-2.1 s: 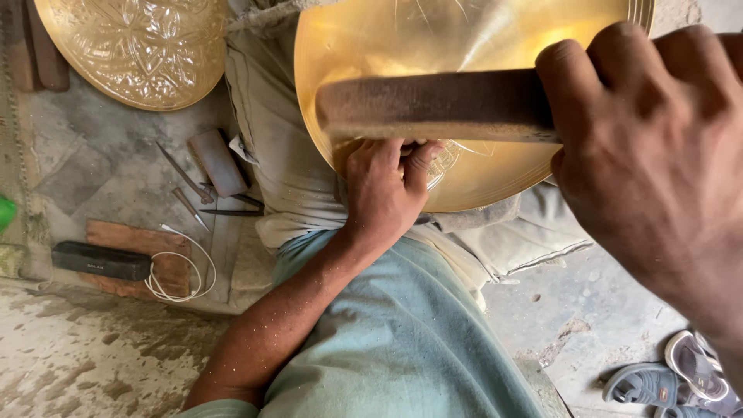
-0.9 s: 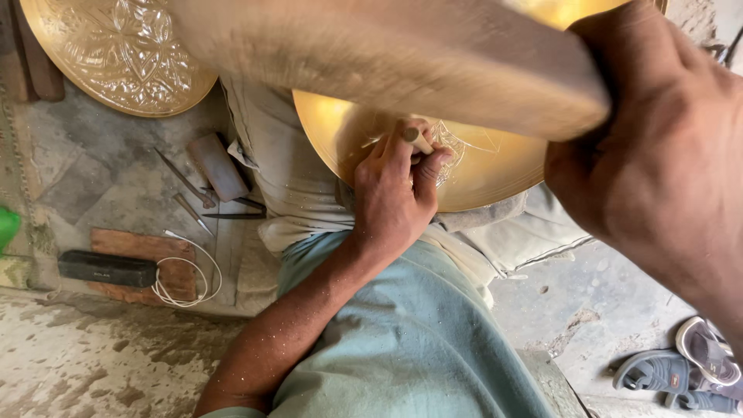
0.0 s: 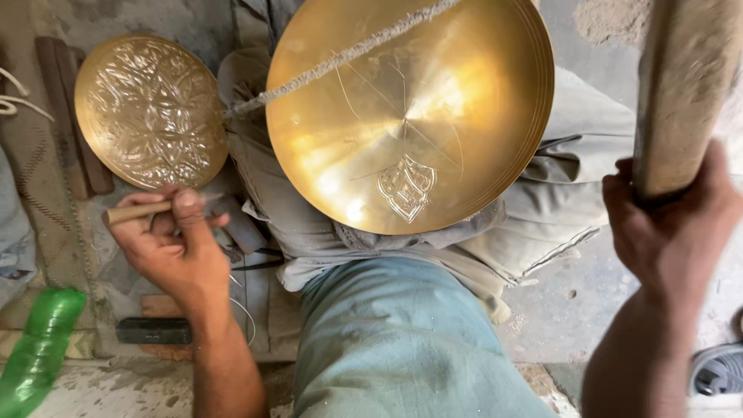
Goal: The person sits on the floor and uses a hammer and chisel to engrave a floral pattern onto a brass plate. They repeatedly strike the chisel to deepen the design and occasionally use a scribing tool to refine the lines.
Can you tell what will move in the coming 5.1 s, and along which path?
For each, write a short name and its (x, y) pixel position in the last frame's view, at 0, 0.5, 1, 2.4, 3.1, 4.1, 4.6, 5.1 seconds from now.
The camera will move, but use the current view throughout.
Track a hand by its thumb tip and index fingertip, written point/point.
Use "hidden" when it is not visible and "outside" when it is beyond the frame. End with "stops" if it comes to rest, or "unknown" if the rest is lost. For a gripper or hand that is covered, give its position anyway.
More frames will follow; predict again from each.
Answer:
wooden mallet bar: (685, 87) (600, 186) (596, 194) (496, 242) (478, 266) stops
grey rope: (348, 55) (348, 55) (348, 55) (348, 55) (366, 21) (368, 43) (399, 87) (395, 130)
small steel chisel: (157, 209) hidden hidden (227, 238) hidden hidden hidden hidden
small steel chisel: (223, 268) (223, 268) (223, 268) hidden (229, 108) (202, 96) (223, 105) (241, 133)
left hand: (182, 191)/(157, 201) (298, 237)/(280, 223) (287, 236)/(279, 212) (234, 230)/(238, 222) (256, 80)/(246, 70) (235, 89)/(230, 90) (271, 83)/(246, 78) (260, 126)/(243, 125)
right hand: (616, 178)/(643, 158) (543, 204)/(550, 200) (541, 207)/(548, 196) (502, 251)/(529, 230) outside (455, 14)/outside (511, 86)/(529, 78) (539, 130)/(556, 103)

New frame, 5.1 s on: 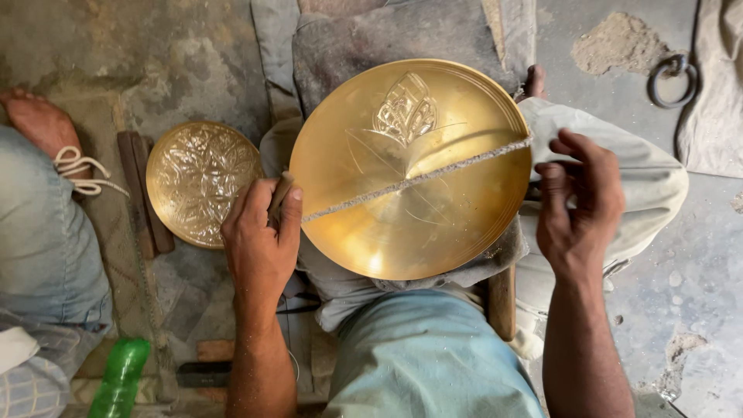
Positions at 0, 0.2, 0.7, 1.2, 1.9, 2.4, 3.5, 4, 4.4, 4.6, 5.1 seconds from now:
wooden mallet bar: (503, 293) (503, 293) (503, 293) (523, 284) (660, 145) (703, 80) (670, 78) (680, 83) (674, 81) (676, 90) (685, 78)
small steel chisel: (280, 197) (265, 179) (199, 90) (307, 120) (438, 66) (450, 61) (449, 73) stops
left hand: (295, 189)/(281, 189) (303, 177)/(266, 163) (258, 89)/(234, 88) (343, 138)/(320, 116) (438, 86)/(450, 41) (428, 86)/(450, 51) (430, 97)/(445, 65) (422, 98)/(441, 65) stops
right hand: (548, 167)/(560, 141) (570, 186)/(575, 171) (544, 243)/(548, 225) (507, 288)/(528, 241) (576, 213)/(609, 183) (620, 147)/(675, 93) (596, 146)/(627, 90) (593, 147)/(641, 91) (588, 155)/(626, 97) (591, 157)/(644, 108) (586, 159)/(617, 99)

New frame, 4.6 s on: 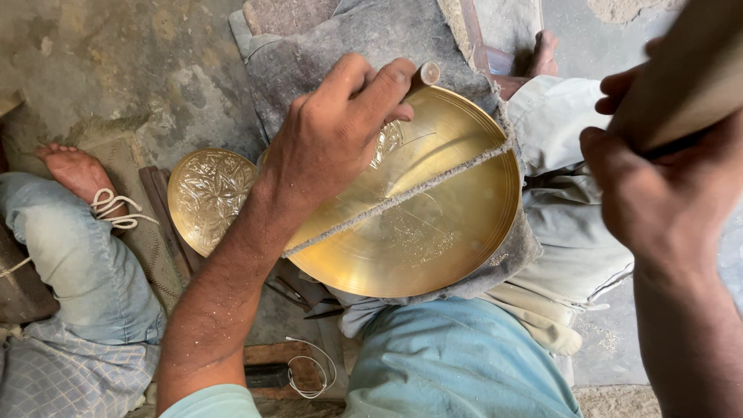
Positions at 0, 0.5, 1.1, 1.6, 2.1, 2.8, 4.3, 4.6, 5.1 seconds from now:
wooden mallet bar: (685, 75) (676, 79) (537, 85) (539, 86) (678, 82) (674, 87) (535, 89) (567, 86) (632, 107)
small steel chisel: (419, 81) (421, 78) (406, 89) (397, 97) (408, 88) (404, 90) (399, 87) (408, 78) (377, 77)
left hand: (404, 104)/(410, 71) (404, 107)/(409, 71) (400, 107)/(402, 69) (400, 107)/(399, 71) (400, 107)/(403, 72) (389, 110)/(396, 76) (388, 105)/(394, 73) (383, 104)/(398, 72) (387, 97)/(373, 53)
right hand: (612, 137)/(673, 72) (600, 145)/(629, 73) (628, 151)/(625, 96) (627, 141)/(644, 78) (615, 137)/(646, 83) (603, 149)/(652, 85) (618, 147)/(641, 79) (607, 161)/(624, 88) (611, 172)/(654, 114)

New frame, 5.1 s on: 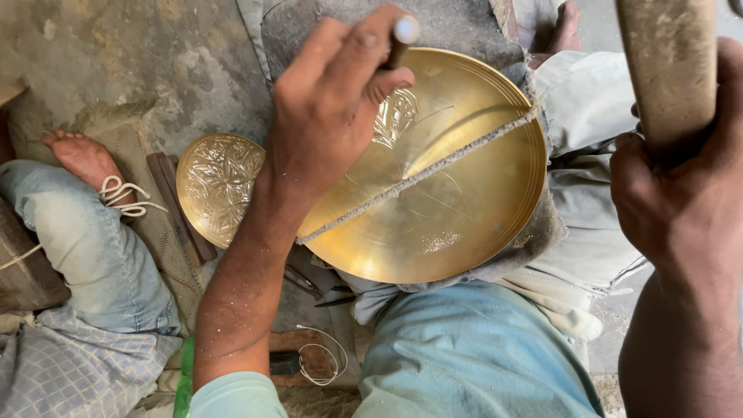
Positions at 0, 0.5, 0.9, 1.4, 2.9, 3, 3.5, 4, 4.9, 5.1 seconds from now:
wooden mallet bar: (671, 75) (707, 78) (587, 42) (677, 52) (678, 64) (540, 47) (707, 34) (706, 63) (742, 42) (720, 36)
small steel chisel: (398, 46) (409, 44) (411, 43) (407, 54) (405, 50) (402, 60) (399, 54) (409, 51) (425, 42) (428, 32)
left hand: (408, 70)/(395, 20) (402, 72)/(403, 31) (407, 79)/(404, 30) (410, 80)/(402, 42) (403, 80)/(397, 40) (403, 83)/(399, 42) (402, 76)/(396, 36) (405, 74)/(400, 39) (394, 67)/(406, 28) (404, 65)/(409, 21)
right hand: (640, 149)/(691, 84) (655, 128)/(683, 68) (640, 104)/(653, 12) (630, 104)/(653, 25) (604, 87)/(629, 18) (640, 114)/(629, 42) (616, 77)/(702, 6) (668, 98)/(674, 34) (685, 85)/(694, 36) (684, 82)/(678, 35)

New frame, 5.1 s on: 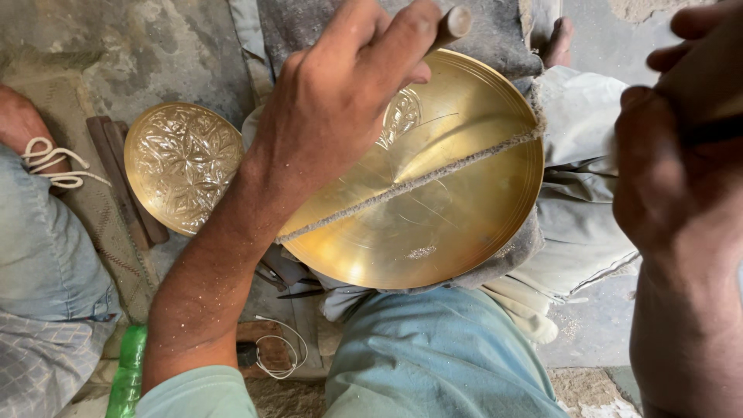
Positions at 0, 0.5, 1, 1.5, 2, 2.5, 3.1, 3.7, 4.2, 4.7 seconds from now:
wooden mallet bar: (708, 81) (714, 85) (690, 47) (582, 52) (602, 46) (643, 130) (716, 69) outside outside outside
small steel chisel: (445, 34) (446, 39) (453, 30) (441, 39) (443, 36) (275, 104) (407, 27) (414, 16) (413, 25) (420, 11)
left hand: (412, 64)/(428, 18) (405, 60)/(429, 21) (412, 63)/(430, 23) (404, 58)/(423, 29) (403, 61)/(422, 24) (323, 112)/(291, 88) (411, 45)/(400, 2) (407, 47)/(407, 4) (407, 48)/(403, 1) (416, 48)/(406, 3)
right hand: (667, 118)/(673, 74) (672, 120)/(667, 95) (660, 122)/(650, 110) (667, 115)/(659, 94) (659, 123)/(670, 66) (639, 198)/(660, 147) (651, 149)/(689, 101) outside outside outside

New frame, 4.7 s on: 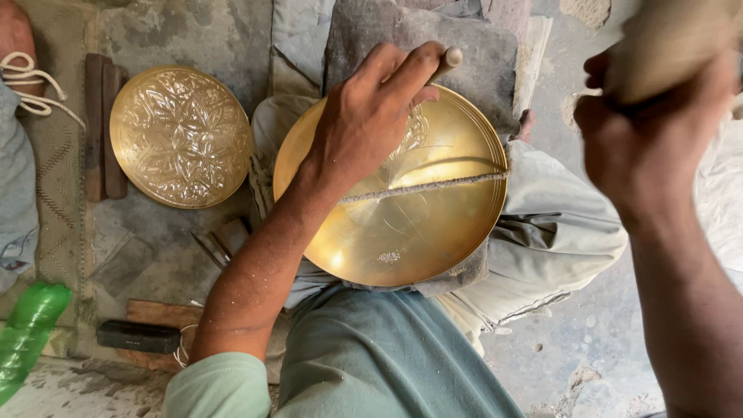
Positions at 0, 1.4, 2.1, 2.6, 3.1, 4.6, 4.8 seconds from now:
wooden mallet bar: (668, 52) (685, 48) (537, 41) (528, 53) (647, 35) (573, 33) (518, 44)
small steel chisel: (443, 66) (425, 69) (414, 78) (410, 77) (407, 76) (399, 75) (401, 86)
left hand: (431, 92)/(437, 57) (431, 90)/(424, 57) (425, 89)/(413, 54) (421, 92)/(411, 66) (421, 87)/(405, 59) (416, 85)/(397, 61) (418, 89)/(395, 79)
right hand: (597, 96)/(633, 32) (643, 102)/(640, 68) (629, 92)/(625, 41) (638, 91)/(632, 44) (648, 86)/(633, 38) (659, 82)/(630, 25) (645, 80)/(608, 28)

